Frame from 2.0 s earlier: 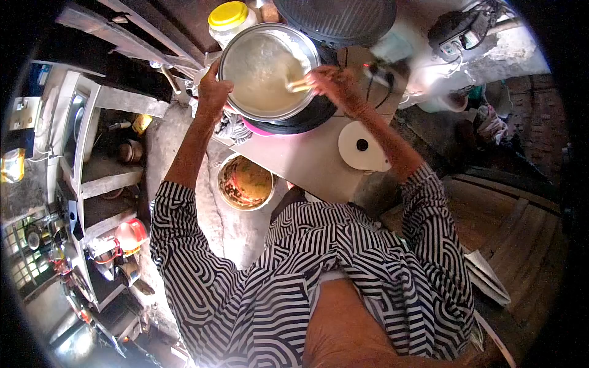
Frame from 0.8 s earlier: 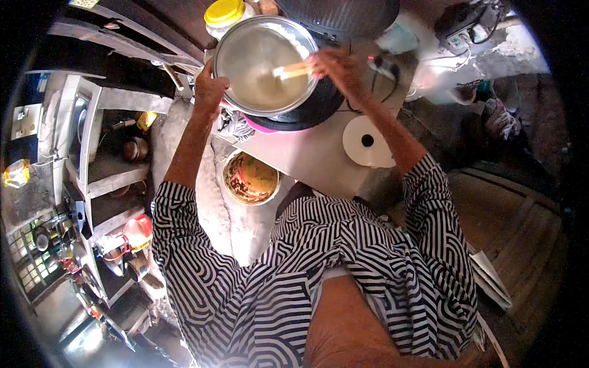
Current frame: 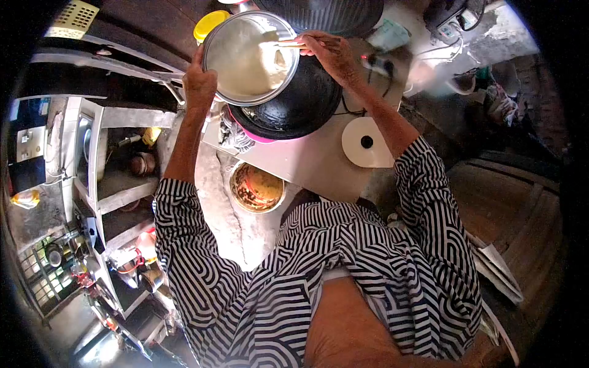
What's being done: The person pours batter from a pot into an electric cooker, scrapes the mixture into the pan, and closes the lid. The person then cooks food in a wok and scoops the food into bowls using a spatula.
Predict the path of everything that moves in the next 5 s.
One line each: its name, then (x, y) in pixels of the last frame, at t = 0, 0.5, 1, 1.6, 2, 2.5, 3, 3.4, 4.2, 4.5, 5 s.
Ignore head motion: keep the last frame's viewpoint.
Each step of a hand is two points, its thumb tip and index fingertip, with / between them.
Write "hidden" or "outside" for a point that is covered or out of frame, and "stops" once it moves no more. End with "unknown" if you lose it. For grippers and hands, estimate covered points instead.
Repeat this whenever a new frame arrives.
metal batter pot: (249, 58) (248, 54) (246, 54) (247, 44) (240, 29) (230, 20) (223, 20) (216, 17) (233, 13) (229, 24) (231, 23)
pair of wooden chopsticks: (300, 44) (292, 43) (284, 50) (289, 49) (293, 42) (300, 32) (308, 29) (298, 30) (238, 78) (267, 70) (313, 25)
left hand: (209, 72)/(204, 47) (211, 66)/(205, 34) (215, 64)/(213, 38) (218, 56)/(224, 28) (208, 56)/(214, 22) (193, 57)/(197, 18) (186, 62)/(185, 19) (173, 56)/(174, 14) (187, 46)/(188, 3) (185, 49)/(184, 10) (184, 51)/(188, 8)
right hand: (304, 37)/(299, 40) (306, 43)/(300, 43) (298, 49)/(291, 50) (307, 48)/(298, 47) (312, 43)/(305, 39) (329, 39)/(320, 34) (323, 41)/(319, 32) (317, 49)/(314, 38) (260, 101)/(251, 89) (286, 101)/(279, 90) (327, 42)/(322, 32)

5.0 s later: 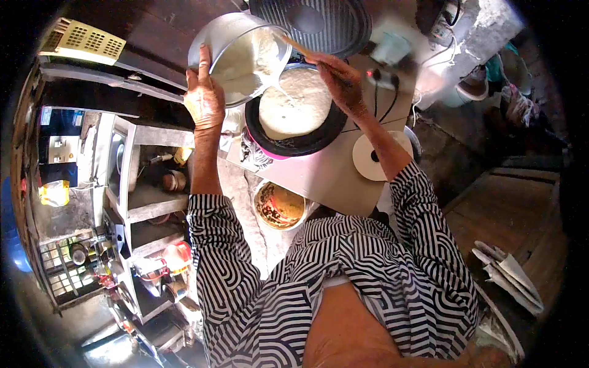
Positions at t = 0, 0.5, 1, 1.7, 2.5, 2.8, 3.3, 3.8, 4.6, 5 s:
metal batter pot: (240, 57) (237, 58) (238, 62) (238, 66) (238, 70) (238, 68) (242, 68) (249, 72) (261, 74) (248, 68)
pair of wooden chopsticks: (306, 52) (302, 74) (290, 70) (286, 77) (288, 62) (294, 81) (288, 80) (278, 95) (266, 98) (265, 96)
left hand: (206, 81)/(204, 47) (204, 82)/(200, 49) (204, 83)/(197, 53) (206, 82)/(204, 54) (212, 78)/(208, 51) (211, 78)/(208, 51) (211, 86)/(206, 57) (213, 86)/(207, 61) (224, 89)/(212, 67) (213, 88)/(204, 60)
right hand: (320, 66)/(315, 57) (318, 86)/(314, 78) (317, 72)/(301, 71) (316, 89)/(314, 86) (306, 72)/(315, 74) (317, 95)/(320, 95) (308, 103)/(312, 103) (290, 113)/(290, 120) (273, 106)/(276, 108) (274, 107)/(277, 112)

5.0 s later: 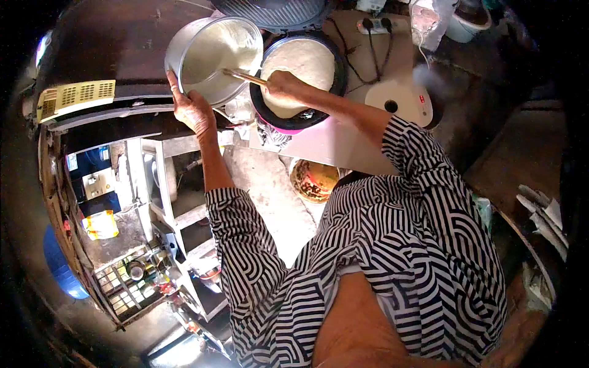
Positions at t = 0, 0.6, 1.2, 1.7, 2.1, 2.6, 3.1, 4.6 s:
metal batter pot: (214, 61) (203, 57) (196, 45) (195, 45) (194, 44) (198, 45) (202, 46) (207, 72)
pair of wooden chopsticks: (250, 79) (253, 45) (262, 34) (264, 36) (267, 49) (273, 54) (275, 56) (314, 107)
right hand: (263, 88)/(269, 91) (271, 55)/(275, 58) (297, 36)/(297, 34) (298, 36)/(300, 35) (315, 55)/(303, 47) (314, 56)/(309, 51) (311, 53)/(310, 52) (340, 93)/(332, 93)

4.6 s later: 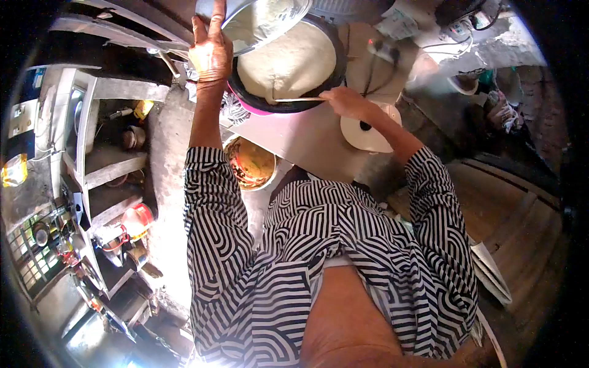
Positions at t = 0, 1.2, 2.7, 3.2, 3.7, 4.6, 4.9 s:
metal batter pot: (253, 17) (260, 18) (236, 12) (245, 14) (252, 26) (257, 21) (254, 13)
pair of wooden chopsticks: (300, 99) (334, 65) (277, 63) (276, 67) (295, 102) (322, 79) (325, 63)
left hand: (215, 28)/outside (216, 32)/(222, 0) (193, 27)/(183, 1) (200, 28)/outside (201, 31)/(198, 1) (213, 29)/outside (209, 28)/outside
right hand: (331, 99)/(322, 94) (366, 61)/(357, 59) (297, 83)/(294, 72) (300, 86)/(291, 71) (332, 108)/(315, 96) (363, 91)/(347, 79) (359, 85)/(346, 71)

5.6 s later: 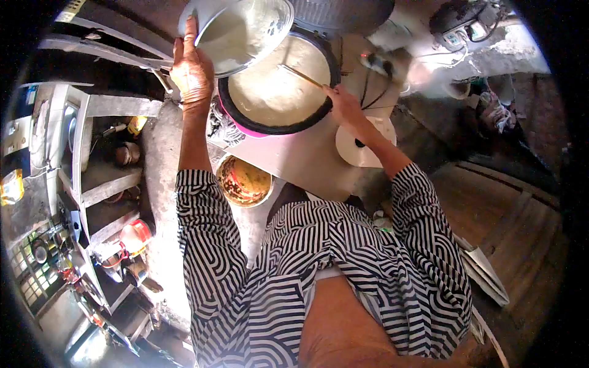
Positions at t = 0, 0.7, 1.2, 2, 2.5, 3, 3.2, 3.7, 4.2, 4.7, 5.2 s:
metal batter pot: (237, 31) (252, 25) (215, 18) (188, 152) (154, 254) (114, 234) (100, 220) (65, 188) (57, 151) (60, 135) (63, 127)
pair of wooden chopsticks: (306, 77) (316, 103) (322, 103) stops
left hand: (193, 48)/(191, 18) (201, 45)/(192, 15) (177, 55)/(166, 38) (198, 190)/(189, 187) (164, 276)/(157, 269) (124, 257)/(119, 250) (109, 244)/(104, 238) (71, 206)/(69, 205) (61, 170)/(57, 168) (62, 154)/(62, 152) (65, 143)/(63, 142)
right hand: (337, 103)/(325, 89) (333, 141)/(330, 121) (346, 148)/(350, 127) (305, 212)/(306, 209) (226, 260)/(224, 260) (173, 220)/(174, 219) (153, 202)/(156, 199) (123, 155)/(125, 153) (101, 95)/(105, 94) (127, 12)/(132, 8) outside

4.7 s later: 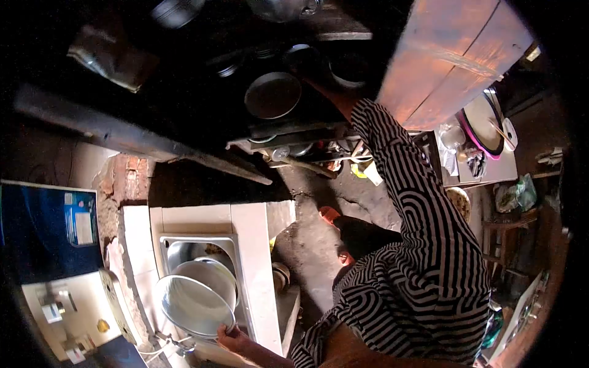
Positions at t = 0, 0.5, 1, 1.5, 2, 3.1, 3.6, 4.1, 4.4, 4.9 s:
metal batter pot: (196, 300) (192, 285) (188, 273) (184, 269) (183, 269) (363, 255) (501, 194) (519, 147) (520, 138) (519, 133)
metal spoon: hidden hidden hidden hidden hidden (475, 241) (507, 263) (513, 254) (524, 232) (541, 187)
left hand: (225, 327)/(218, 325) (220, 309)/(211, 309) (212, 289)/(201, 288) (206, 280)/(197, 280) (211, 300)/(203, 299) (338, 295)/(318, 272) (485, 207)/(486, 180) (511, 139)/(512, 124) (512, 128)/(512, 115) (514, 124)/(513, 112)
right hand: (292, 64)/(294, 61) (284, 43)/(287, 41) (288, 32)/(290, 30) (295, 27)/(297, 26) (306, 39)/(307, 38) (484, 236)/(475, 232) (509, 265)/(506, 259) (514, 256)/(513, 254) (525, 239)/(523, 235) (539, 198)/(538, 193)

